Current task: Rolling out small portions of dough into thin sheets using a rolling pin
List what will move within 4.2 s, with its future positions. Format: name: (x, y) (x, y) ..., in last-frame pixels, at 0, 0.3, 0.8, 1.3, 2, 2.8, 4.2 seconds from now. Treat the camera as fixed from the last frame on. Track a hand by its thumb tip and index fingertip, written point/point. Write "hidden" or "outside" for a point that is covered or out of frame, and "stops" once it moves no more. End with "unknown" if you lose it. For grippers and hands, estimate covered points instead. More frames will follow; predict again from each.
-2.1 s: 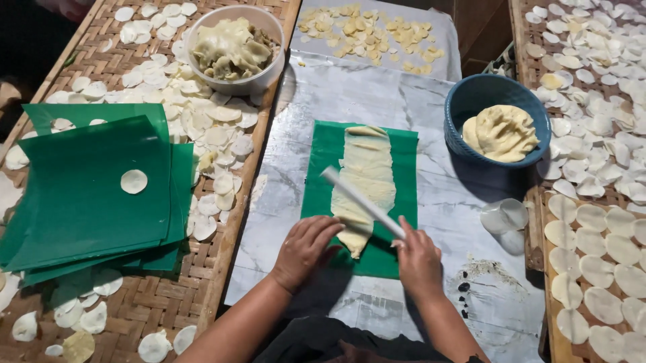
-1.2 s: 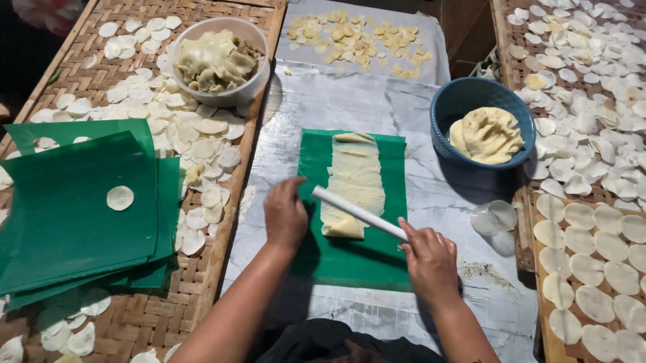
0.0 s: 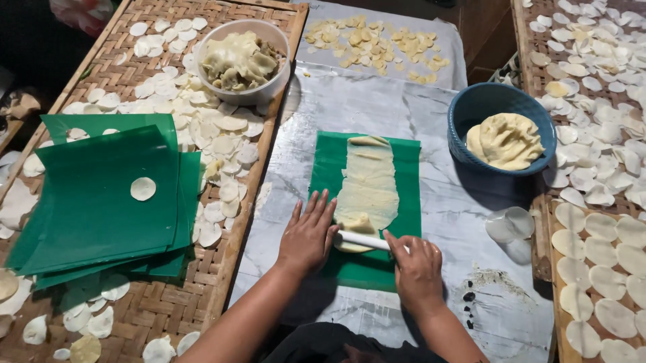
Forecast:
white rolling pin: (363, 240) (365, 222) (358, 228) (359, 219) (365, 223) (362, 226) (363, 216)
left hand: (337, 226)/(333, 199) (343, 208)/(339, 184) (340, 228)/(337, 203) (346, 237)/(336, 201) (332, 277)/(338, 264) (328, 272)/(337, 260) (338, 194)/(335, 175)
right hand: (399, 258)/(387, 233) (385, 236)/(384, 210) (390, 247)/(385, 233) (392, 239)/(382, 221) (368, 199)/(383, 177) (379, 245)/(371, 220) (389, 234)/(382, 209)

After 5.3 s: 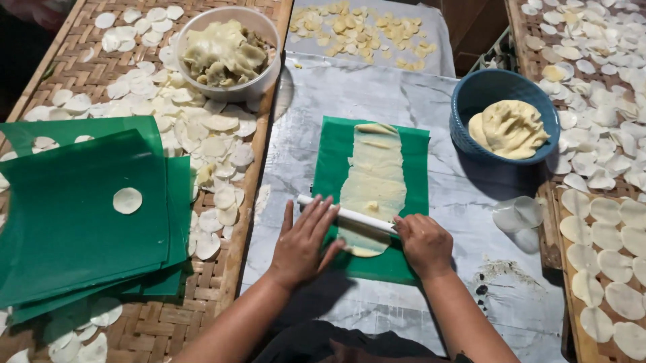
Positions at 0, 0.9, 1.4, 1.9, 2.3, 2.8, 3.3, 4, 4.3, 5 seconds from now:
white rolling pin: (359, 218) (367, 232) (362, 246) (365, 245) (362, 239) (360, 254) (364, 268) (365, 258) (370, 207) (370, 206)
left hand: (345, 242)/(338, 206) (336, 224)/(338, 196) (336, 229)/(337, 200) (336, 236)/(335, 209) (337, 209)/(329, 185) (333, 235)/(328, 209) (331, 261)/(327, 231) (328, 245)/(322, 225) (342, 195)/(337, 179) (345, 209)/(330, 173)
right hand: (393, 218)/(408, 235) (384, 249)/(408, 218) (385, 248)/(405, 224) (378, 256)/(400, 228) (379, 237)/(400, 248) (382, 254)/(397, 229) (382, 276)/(393, 246) (395, 278)/(393, 256) (396, 223)/(389, 206) (389, 228)/(391, 209)

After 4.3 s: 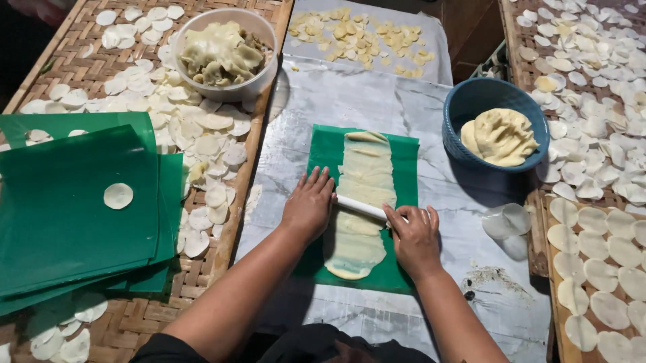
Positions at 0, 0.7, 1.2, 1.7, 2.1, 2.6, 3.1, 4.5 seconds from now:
white rolling pin: (363, 209) (364, 207) (360, 198) (364, 211) (365, 215) (362, 225) (358, 229) (354, 257)
left hand: (336, 195)/(332, 180) (338, 210)/(324, 173) (332, 282)/(311, 215) (346, 182)/(333, 152) (343, 210)/(342, 178) (341, 208)/(336, 178) (339, 192)/(325, 168) (329, 220)/(316, 192)
right hand: (389, 225)/(383, 208) (382, 230)/(384, 211) (394, 221)/(388, 201) (386, 224)/(375, 208) (378, 228)/(390, 198) (381, 229)/(396, 202) (373, 219)/(388, 232) (380, 239)/(392, 216)

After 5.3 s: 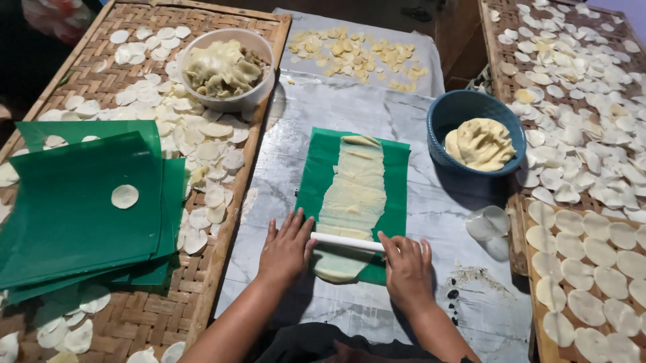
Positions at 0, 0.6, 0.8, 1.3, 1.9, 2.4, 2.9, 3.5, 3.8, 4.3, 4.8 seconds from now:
white rolling pin: (355, 243) (348, 226) (355, 201) (356, 193) (359, 173) (360, 161) (361, 150) (366, 134) (369, 122) (348, 162) (347, 143)
left hand: (314, 241)/(309, 217) (297, 255)/(276, 226) (300, 252)/(282, 224) (301, 253)/(283, 223) (300, 254)/(282, 221) (300, 253)/(292, 223) (300, 252)/(291, 221) (299, 252)/(291, 221) (299, 252)/(290, 220) (299, 254)/(291, 223) (303, 256)/(294, 225)
right hand: (388, 260)/(383, 233) (325, 237)/(342, 202) (337, 177)/(352, 153) (339, 165)/(357, 143) (339, 150)/(353, 127) (337, 145)/(348, 125) (339, 155)/(355, 134) (374, 133)/(375, 123) (378, 132)/(375, 121) (334, 162)/(344, 137) (326, 144)/(338, 124)

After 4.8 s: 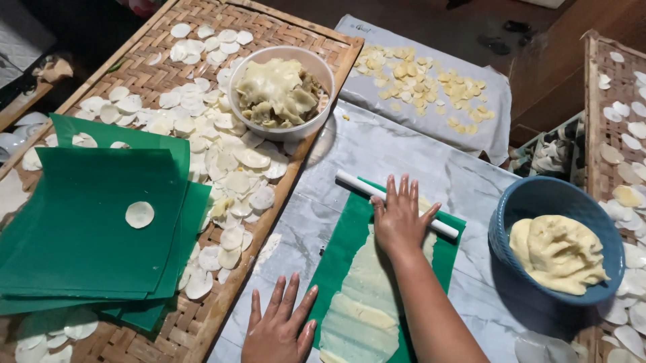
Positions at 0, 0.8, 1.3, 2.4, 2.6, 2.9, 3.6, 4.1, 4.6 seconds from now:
white rolling pin: (397, 204) (400, 188) (403, 180) (361, 265) (359, 265) (365, 245) (429, 278) (458, 320) (468, 331)
right hand: (373, 199)/(392, 177) (426, 208)/(417, 194) (429, 212)/(428, 198) (357, 285)/(387, 255) (354, 282)/(389, 255) (367, 231)/(397, 208) (437, 327)/(451, 303) (501, 346)/(501, 337) (489, 227)/(497, 239)

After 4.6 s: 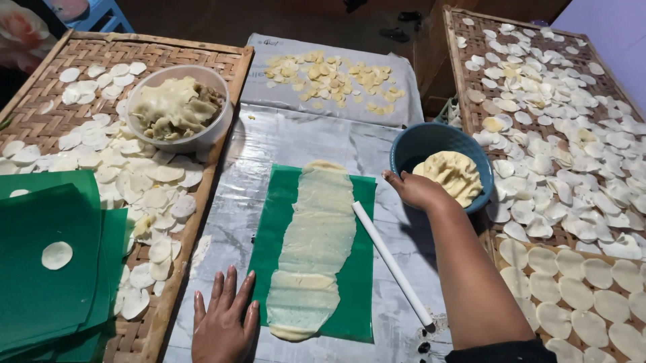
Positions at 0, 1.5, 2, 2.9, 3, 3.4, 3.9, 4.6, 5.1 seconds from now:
small piece of dough: hidden hidden hidden hidden hidden hidden hidden (520, 200) (428, 232)
left hand: (256, 307)/(249, 273) (258, 312)/(251, 280) (243, 295)/(224, 264) (400, 163)/(400, 136) (399, 163)/(403, 138) (458, 202)/(456, 149) (458, 192)/(453, 152) (464, 191)/(451, 152) (422, 185)/(428, 165)
right hand: (387, 173)/(403, 184) (463, 177)/(462, 166) (459, 185)/(461, 165) (408, 180)/(409, 186) (410, 184)/(415, 186) (450, 175)/(458, 168) (468, 184)/(470, 165) (513, 200)/(520, 196) (429, 266)/(433, 227)

